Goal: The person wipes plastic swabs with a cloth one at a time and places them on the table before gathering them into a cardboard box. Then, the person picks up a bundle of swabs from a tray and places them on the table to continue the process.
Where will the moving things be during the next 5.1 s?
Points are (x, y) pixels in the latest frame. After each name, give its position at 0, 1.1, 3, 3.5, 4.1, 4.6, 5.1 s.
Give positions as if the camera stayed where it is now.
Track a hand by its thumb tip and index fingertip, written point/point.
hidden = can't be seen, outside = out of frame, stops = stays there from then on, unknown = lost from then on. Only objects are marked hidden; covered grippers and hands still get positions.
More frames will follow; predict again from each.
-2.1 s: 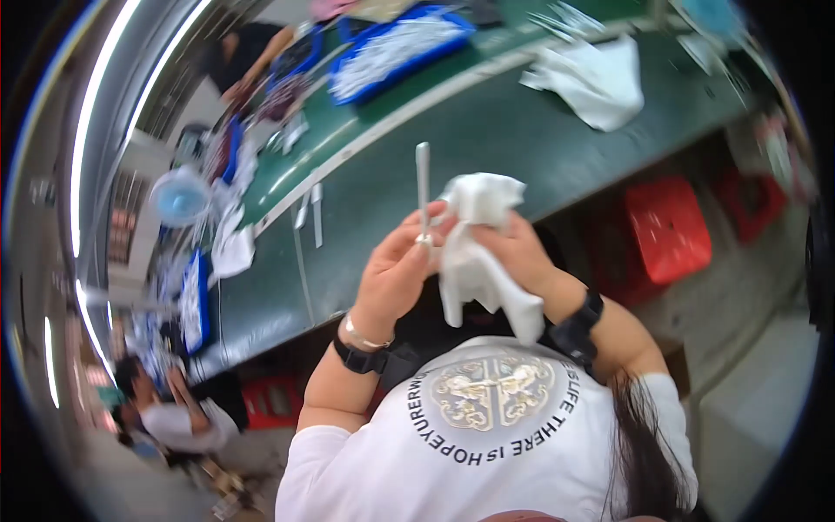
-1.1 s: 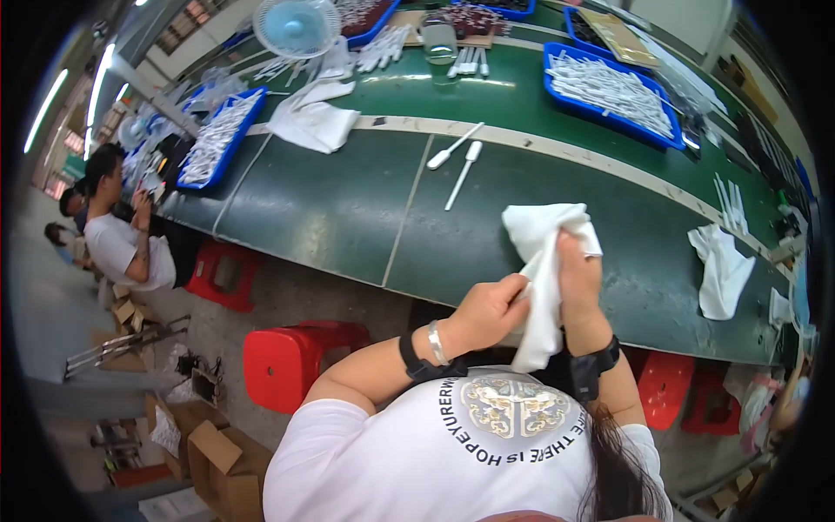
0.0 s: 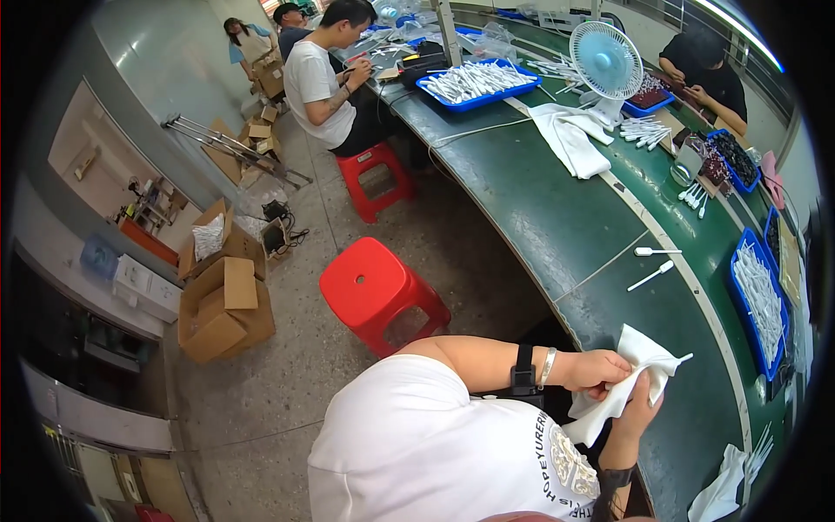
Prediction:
white cloth: (629, 378) (665, 401) (629, 386) (629, 386) (635, 388) (639, 389) (645, 365)
white plastic swab: (676, 361) (634, 366) (646, 383) (647, 383) (643, 384) (647, 376) (686, 359)
left hand: (630, 377)/(623, 392) (611, 367)/(605, 384) (619, 386)/(617, 401) (620, 386)/(618, 401) (620, 386)/(616, 402) (625, 382)/(623, 396) (651, 389)/(659, 381)
right hand: (651, 374)/(651, 362) (691, 403)/(709, 392) (658, 385)/(651, 372) (659, 385)/(652, 371) unknown

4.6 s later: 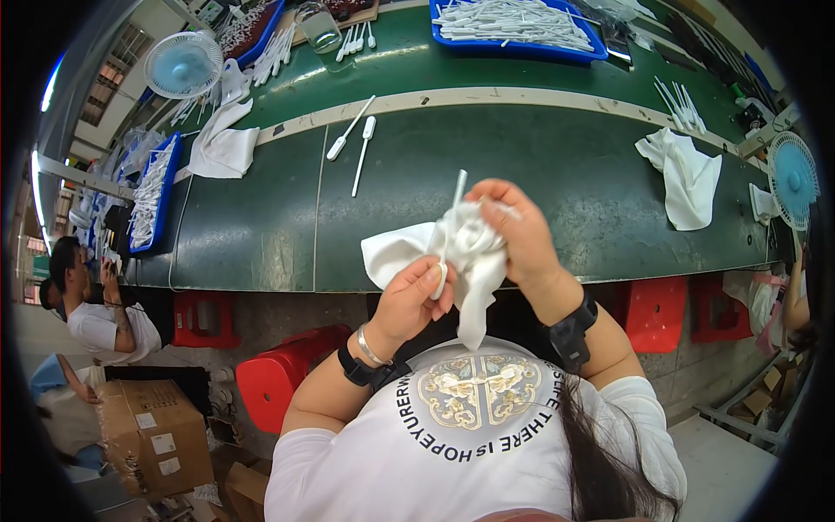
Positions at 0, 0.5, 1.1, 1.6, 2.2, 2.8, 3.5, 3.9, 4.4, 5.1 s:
white cloth: (454, 254) (435, 228) (479, 249) (481, 246) (515, 244) (520, 255) (498, 204) (506, 210) (521, 213) (512, 181)
white plastic swab: (450, 232) (470, 168) (406, 171) (461, 168) (454, 170) (466, 176) (479, 31) hidden hidden hidden
cardboard box of swabs: (154, 437) (154, 437) (154, 437) (154, 437) (154, 437) (154, 437) (154, 437) (154, 437) (154, 437) (233, 438)
left hand: (434, 267)/(452, 273) (472, 233)/(472, 215) (381, 151)/(395, 158) (464, 157)/(463, 171) (469, 185)/(465, 192) (500, 198)/(500, 190) (481, 42)/(473, 44) (494, 10)/(496, 1) (519, 196)/(512, 171) (318, 453)/(273, 443)
right hand: (488, 199)/(476, 187) (463, 209)/(456, 195) (493, 213)/(493, 197) (484, 187)/(479, 158) (502, 180)/(493, 161) (534, 182)/(506, 176) (512, 127)/(502, 129) (511, 138)/(500, 137) (508, 131)/(503, 121) (524, 105)/(509, 111)

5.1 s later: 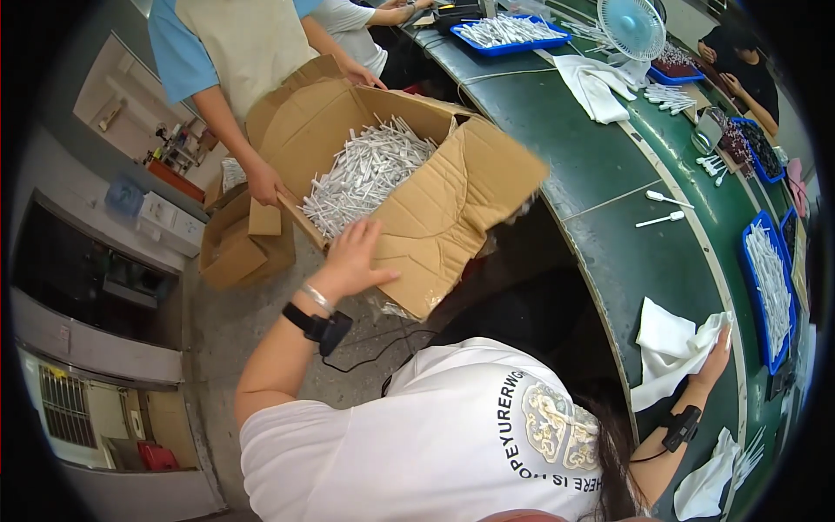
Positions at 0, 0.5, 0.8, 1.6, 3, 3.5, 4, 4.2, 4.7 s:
white cloth: (672, 347) (673, 356) (672, 361) (673, 367) (663, 421) (665, 419) (669, 411) (676, 400) (667, 395)
cardboard box of swabs: (381, 183) (394, 155) (401, 154) (392, 152) (399, 148) stops
left hand: (394, 273)/(383, 225) (371, 236)/(390, 212) (425, 216)/(441, 190) (491, 197)/(506, 183) (482, 322)/(476, 333) (460, 375)/(454, 380) (504, 348)/(498, 347) (581, 335)/(585, 332) (652, 204)/(647, 183)
right hand: (728, 327)/(718, 318) (727, 332)/(719, 324) (725, 335)/(720, 328) (725, 341)/(720, 333) (674, 421)/(693, 400) (676, 422)/(694, 398) (702, 401)/(718, 387) (722, 394)/(732, 375) (706, 395)/(716, 373)

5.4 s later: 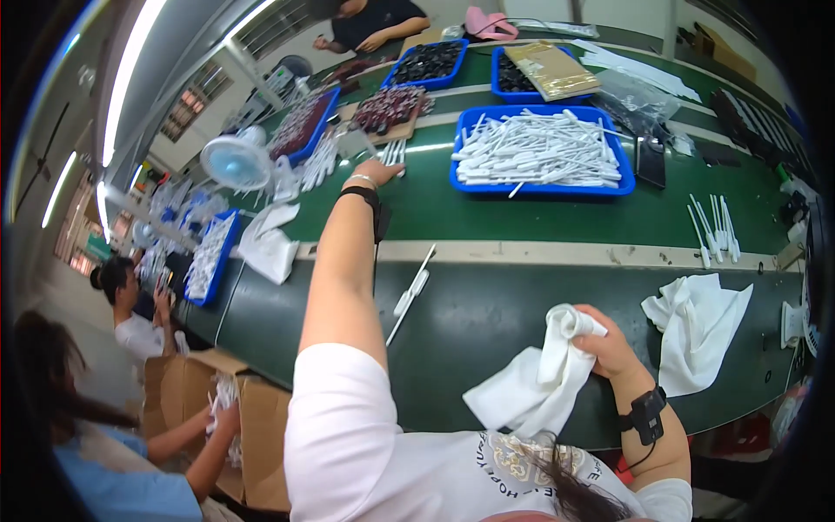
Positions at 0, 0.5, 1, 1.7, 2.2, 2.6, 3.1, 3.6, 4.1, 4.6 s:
white cloth: (541, 376) (545, 359) (537, 368) (545, 373) (551, 372) (559, 374) (552, 371) (533, 368) (541, 371) (556, 371)
small bunch of white swabs: (391, 157) (380, 151) (370, 152) (692, 166) (683, 169) (686, 170) (674, 153) (685, 159) (689, 170) (688, 168)
left hand: (406, 175)/(383, 174) (388, 163)/(382, 164) (375, 168)/(374, 174) (676, 173)/(671, 166) (670, 174)/(668, 160) (674, 180)/(671, 163) (667, 172)/(661, 165) (675, 181)/(669, 178) (678, 176)/(669, 159) (681, 181)/(669, 156)
right hand: (573, 346)/(564, 314) (564, 341)/(551, 311) (557, 336)/(542, 310) (534, 324)/(525, 295) (537, 331)/(524, 301) (544, 333)/(534, 300) (544, 328)/(532, 306) (521, 330)/(526, 303) (529, 332)/(521, 308) (546, 330)/(535, 303)

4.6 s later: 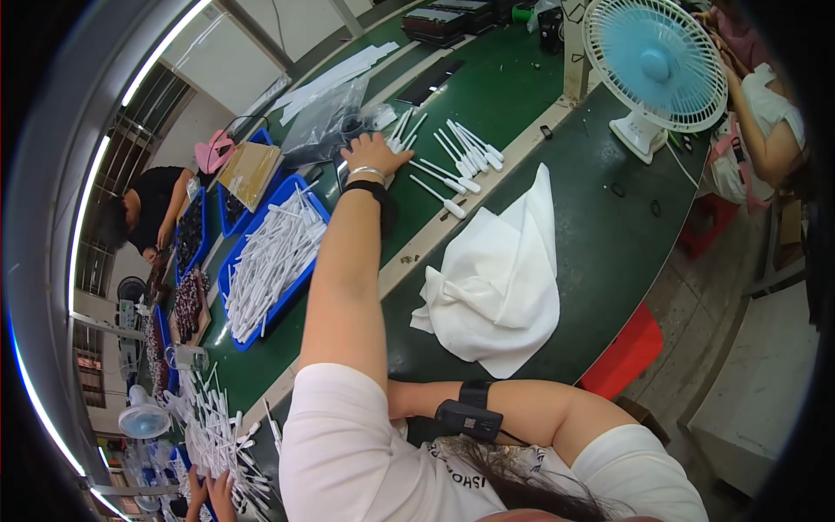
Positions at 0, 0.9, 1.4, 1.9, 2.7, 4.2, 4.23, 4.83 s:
white cloth: (398, 428) (397, 427) (425, 409) (426, 380) (432, 379) (476, 401) (475, 401) (471, 393)
white plastic swab: (273, 422) (273, 422) (273, 422) (273, 422) (295, 408) (315, 421) stops
white plastic swab: (284, 453) (284, 453) (284, 453) (284, 453) (308, 436) (324, 441) stops
large bundle of white swabs: (185, 386) (185, 386) (185, 386) (185, 386) (185, 386) (189, 359) (188, 358) (176, 363)
left hand: (405, 151)/(380, 142) (392, 165)/(373, 166) (419, 405)/(401, 370) (318, 503)/(307, 494) (311, 428)/(303, 424) (201, 363)/(189, 370) (201, 364)/(189, 370) (187, 369)/(182, 372)
right hand: (351, 414)/(338, 396) (350, 407)/(339, 392) (359, 381)/(341, 372) (377, 382)/(357, 365) (382, 383)/(359, 366) (430, 416)/(406, 395) (429, 416)/(404, 395) (424, 414)/(399, 394)

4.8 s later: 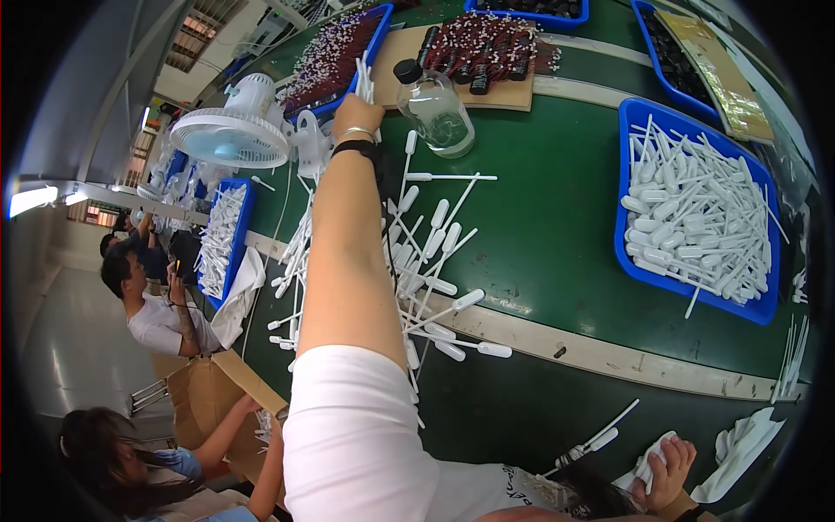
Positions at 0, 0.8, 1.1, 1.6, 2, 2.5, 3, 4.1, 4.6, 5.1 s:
white cloth: (646, 470) (602, 426) (604, 406) stops
large bundle of white swabs: (363, 89) (509, 285) hidden (729, 504) (721, 490) (730, 481) stops
white cloth: (738, 452) (738, 452) (738, 452) (737, 476) stops
left hand: (373, 110)/(356, 106) (479, 175)/(491, 185) (752, 460)/(747, 448) (744, 459)/(748, 446) (718, 457)/(727, 444) (714, 468)/(723, 453) stops
right hand: (643, 482)/(656, 459) (641, 473)/(666, 462) (697, 482)/(725, 472) (738, 485)/(748, 473) (777, 373)/(781, 365) unknown

